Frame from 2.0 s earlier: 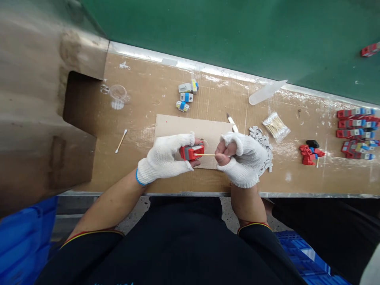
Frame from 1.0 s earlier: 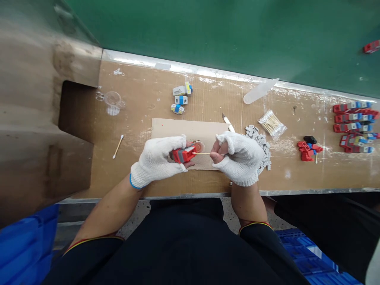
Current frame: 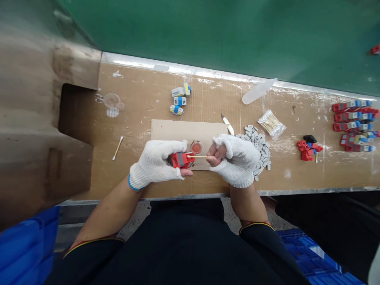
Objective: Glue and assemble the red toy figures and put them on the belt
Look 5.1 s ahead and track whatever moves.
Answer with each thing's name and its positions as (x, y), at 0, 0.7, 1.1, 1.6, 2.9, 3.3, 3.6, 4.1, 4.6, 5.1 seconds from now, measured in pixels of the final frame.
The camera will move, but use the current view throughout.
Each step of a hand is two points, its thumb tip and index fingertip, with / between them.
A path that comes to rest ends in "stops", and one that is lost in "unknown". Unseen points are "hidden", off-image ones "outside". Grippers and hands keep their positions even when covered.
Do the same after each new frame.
red toy body part: (182, 160) (169, 132) (171, 130) (188, 147) (191, 156) (188, 154) (186, 153) (186, 152) (185, 151) (182, 152)
red-tipped cotton swab: (201, 157) (206, 148) (206, 147) (214, 150) (203, 152) (202, 151) stops
left hand: (195, 175)/(187, 157) (177, 143)/(171, 125) (178, 142)/(173, 122) (190, 159)/(193, 142) (196, 171)/(197, 150) (199, 170)/(197, 148) (197, 166)/(195, 149) (195, 164)/(195, 148) (197, 166)/(192, 148) (192, 158)/(184, 150)
right hand: (193, 157)/(211, 167) (203, 147)/(209, 155) (199, 145)/(208, 153) (222, 148)/(232, 153) (201, 150)/(220, 160) (199, 150)/(219, 161) (200, 150)/(218, 159) (197, 151)/(215, 161) (200, 146)/(215, 159) (198, 146)/(216, 159)

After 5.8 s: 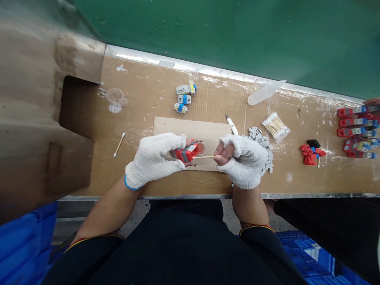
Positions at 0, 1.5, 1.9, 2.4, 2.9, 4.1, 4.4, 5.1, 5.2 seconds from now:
red toy body part: (186, 153) (183, 146) (183, 148) (183, 148) (183, 149) (181, 149) (174, 141) (139, 112) (142, 113)
red-tipped cotton swab: (205, 157) (202, 150) (198, 153) (199, 150) (201, 148) (223, 151) (208, 152) stops
grey, blue and yellow toy part: (185, 99) (185, 99) (185, 99) (185, 99) (185, 99) (185, 99) (185, 99) (185, 99) (188, 106)
left hand: (192, 160)/(187, 152) (192, 155)/(183, 141) (195, 157)/(183, 143) (194, 157)/(182, 143) (193, 157)/(183, 144) (195, 161)/(182, 146) (184, 155)/(175, 133) (145, 115)/(138, 105) (148, 115)/(142, 106)
right hand: (204, 151)/(222, 164) (200, 149)/(217, 169) (194, 151)/(206, 167) (198, 148)/(206, 166) (199, 148)/(210, 166) (224, 155)/(239, 169) (215, 151)/(232, 160) (203, 120)/(200, 116) (190, 111)/(182, 110)

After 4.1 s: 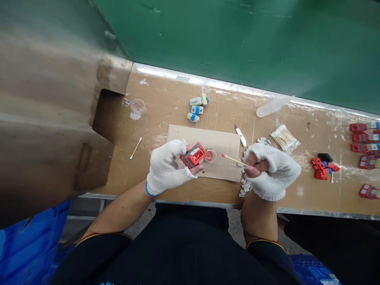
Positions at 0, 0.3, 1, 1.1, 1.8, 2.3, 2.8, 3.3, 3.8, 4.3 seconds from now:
red toy body part: (194, 155) (189, 147) (159, 121) (162, 122) (194, 163) (211, 195) (207, 193) (206, 194) (210, 201) (211, 201)
red-tipped cotton swab: (235, 160) (218, 160) stops
grey, blue and yellow toy part: (197, 110) (197, 110) (197, 110) (202, 118) (251, 203) (244, 210) (239, 216) (235, 222) (247, 211) (235, 217)
left hand: (206, 167)/(194, 153) (197, 161)/(189, 141) (165, 123)/(158, 114) (168, 124)/(161, 115) (198, 178)/(197, 152) (207, 213)/(212, 182) (207, 215)/(209, 182) (206, 215)/(207, 185) (211, 215)/(215, 187) (209, 215)/(219, 191)
right hand: (236, 163)/(249, 178) (225, 159)/(241, 169) (214, 129)/(211, 126) (202, 121)/(193, 119) (226, 202)/(239, 187) (222, 212)/(245, 203) unknown

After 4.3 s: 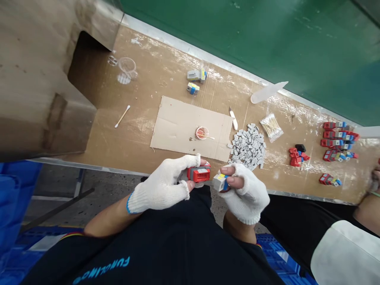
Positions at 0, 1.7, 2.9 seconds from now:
red toy body part: (199, 173) (213, 198) (214, 198)
grey, blue and yellow toy part: (221, 183) (214, 212) (215, 211)
left hand: (196, 185)/(207, 165) (215, 217)/(213, 214) (206, 214)/(226, 199)
right hand: (214, 182)/(221, 179) (226, 199)/(199, 184) (239, 200)/(210, 191)

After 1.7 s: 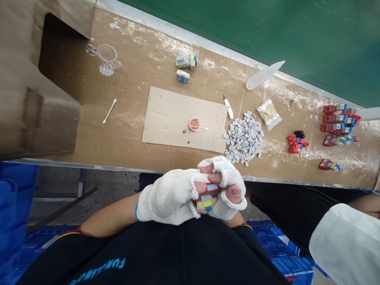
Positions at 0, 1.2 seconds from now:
left hand: (210, 208)/(208, 205) (201, 205)/(220, 189)
right hand: (220, 189)/(192, 177) (233, 190)/(203, 182)

